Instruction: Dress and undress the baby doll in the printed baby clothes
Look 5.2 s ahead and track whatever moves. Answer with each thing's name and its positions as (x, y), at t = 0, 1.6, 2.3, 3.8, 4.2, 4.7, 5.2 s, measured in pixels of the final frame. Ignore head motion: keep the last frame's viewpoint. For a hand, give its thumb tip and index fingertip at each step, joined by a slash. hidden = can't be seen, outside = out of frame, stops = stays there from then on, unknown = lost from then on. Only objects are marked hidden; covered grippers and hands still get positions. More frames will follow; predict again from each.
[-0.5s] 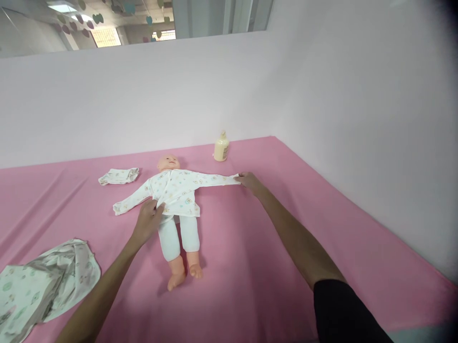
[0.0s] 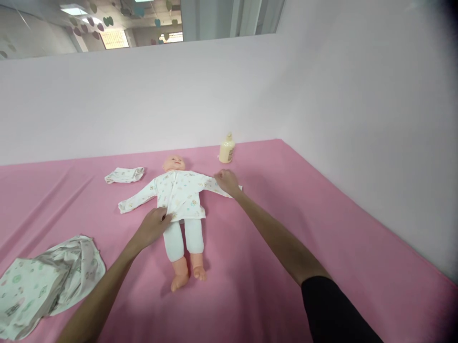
white printed baby shirt: (180, 194) (183, 199) (182, 198) (177, 195) (174, 198) (170, 200) (174, 201)
left hand: (172, 214)/(163, 223) (173, 177)/(170, 178) (174, 176)/(169, 175) (173, 202)/(170, 194) (166, 207)/(165, 203) (165, 197)/(164, 198) (163, 188)/(163, 183)
right hand: (215, 174)/(217, 179) (191, 170)/(193, 170) (189, 171)/(193, 171) (183, 212)/(179, 213) (184, 216)/(182, 218) (177, 195)/(179, 193) (172, 181)/(175, 177)

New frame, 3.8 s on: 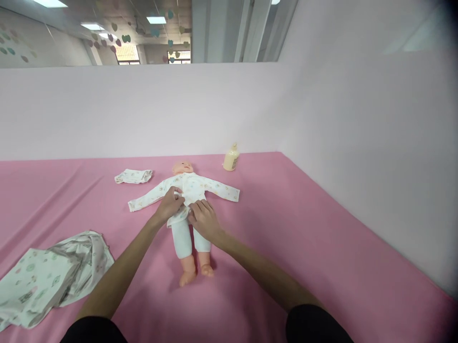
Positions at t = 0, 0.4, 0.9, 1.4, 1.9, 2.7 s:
left hand: (184, 201)/(181, 193) (177, 205)/(176, 201) (176, 196)/(174, 197) (173, 188)/(173, 183) (185, 176)/(187, 174) (180, 172)/(183, 175)
right hand: (193, 211)/(189, 211) (194, 214)/(192, 216) (188, 194)/(190, 193) (182, 182)/(185, 179) (189, 176)/(190, 178) (192, 170)/(194, 174)

